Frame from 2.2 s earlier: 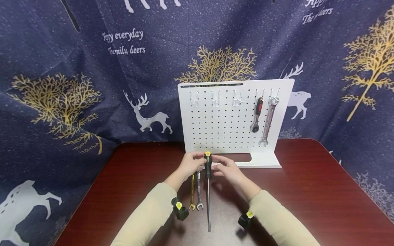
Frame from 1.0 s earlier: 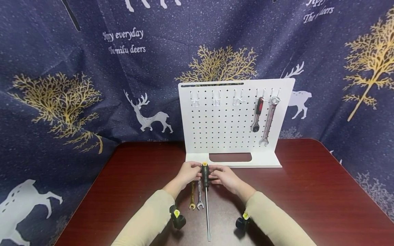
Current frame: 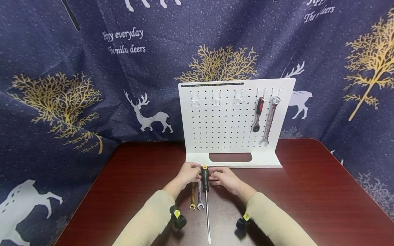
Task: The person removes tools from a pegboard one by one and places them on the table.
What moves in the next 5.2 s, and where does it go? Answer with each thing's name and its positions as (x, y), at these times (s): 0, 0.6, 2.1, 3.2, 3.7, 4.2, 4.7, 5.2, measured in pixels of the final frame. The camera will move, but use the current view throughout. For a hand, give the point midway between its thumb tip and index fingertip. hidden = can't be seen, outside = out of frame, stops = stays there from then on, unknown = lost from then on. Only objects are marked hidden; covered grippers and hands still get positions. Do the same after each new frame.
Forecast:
ratchet with red and black handle: (259, 114) (259, 114) (259, 114) (258, 115) (259, 116) (259, 117) (262, 120) (265, 121)
left hand: (200, 169) (200, 165) (235, 131) (264, 103) (266, 101) stops
right hand: (210, 174) (212, 171) (255, 145) (261, 133) (260, 133) (261, 135) (263, 138) (269, 142)

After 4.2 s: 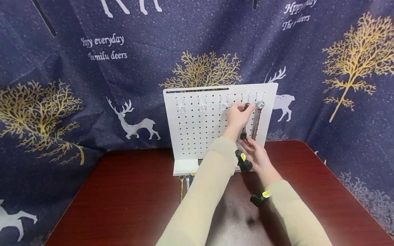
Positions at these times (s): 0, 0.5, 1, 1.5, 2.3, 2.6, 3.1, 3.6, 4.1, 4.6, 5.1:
ratchet with red and black handle: (245, 121) (248, 124) (251, 125) (252, 126) (253, 128) (250, 134) (242, 143) (235, 158) (226, 167) (216, 175) (209, 183)
left hand: (250, 105) (251, 106) (252, 107) (253, 107) (255, 109) (253, 115) (244, 122) (239, 136) (228, 145) (216, 153) (207, 161)
right hand: (247, 139) (249, 141) (255, 145) (259, 148) (261, 151) (259, 155) (249, 161) (233, 172) (225, 182) (217, 189) (210, 197)

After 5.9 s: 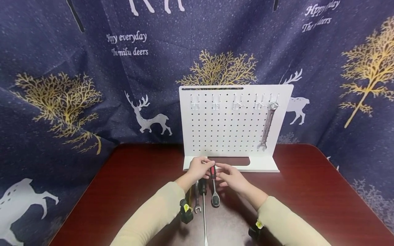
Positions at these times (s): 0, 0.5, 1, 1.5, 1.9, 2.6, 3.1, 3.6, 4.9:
left hand: (213, 163) (210, 164) (210, 166) (211, 169) (212, 166) (218, 170) (224, 157) (233, 146) (251, 130)
right hand: (216, 170) (214, 172) (214, 174) (214, 177) (214, 179) (224, 174) (242, 165) (256, 158) (269, 144)

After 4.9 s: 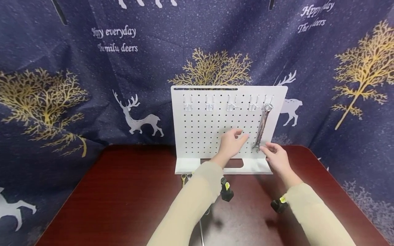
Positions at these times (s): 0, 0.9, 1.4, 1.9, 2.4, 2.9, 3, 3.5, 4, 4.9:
large silver combination wrench: (262, 128) (263, 128) (262, 129) (264, 135) (270, 138) (264, 143) (261, 143) (248, 153) (234, 163) (220, 181)
left hand: (246, 132) (269, 111) (273, 111) (273, 111) (276, 112) (272, 121) (269, 122) (252, 134) (236, 142) (217, 153)
right hand: (264, 146) (258, 145) (257, 148) (260, 151) (266, 152) (261, 160) (259, 162) (246, 170) (232, 181) (220, 194)

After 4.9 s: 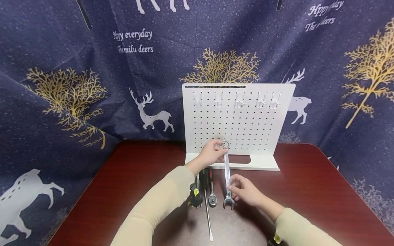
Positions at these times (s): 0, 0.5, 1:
large silver combination wrench: (227, 174) (226, 183) (224, 193)
left hand: (225, 148) (223, 156) (221, 164)
right hand: (227, 186) (229, 165) (224, 161)

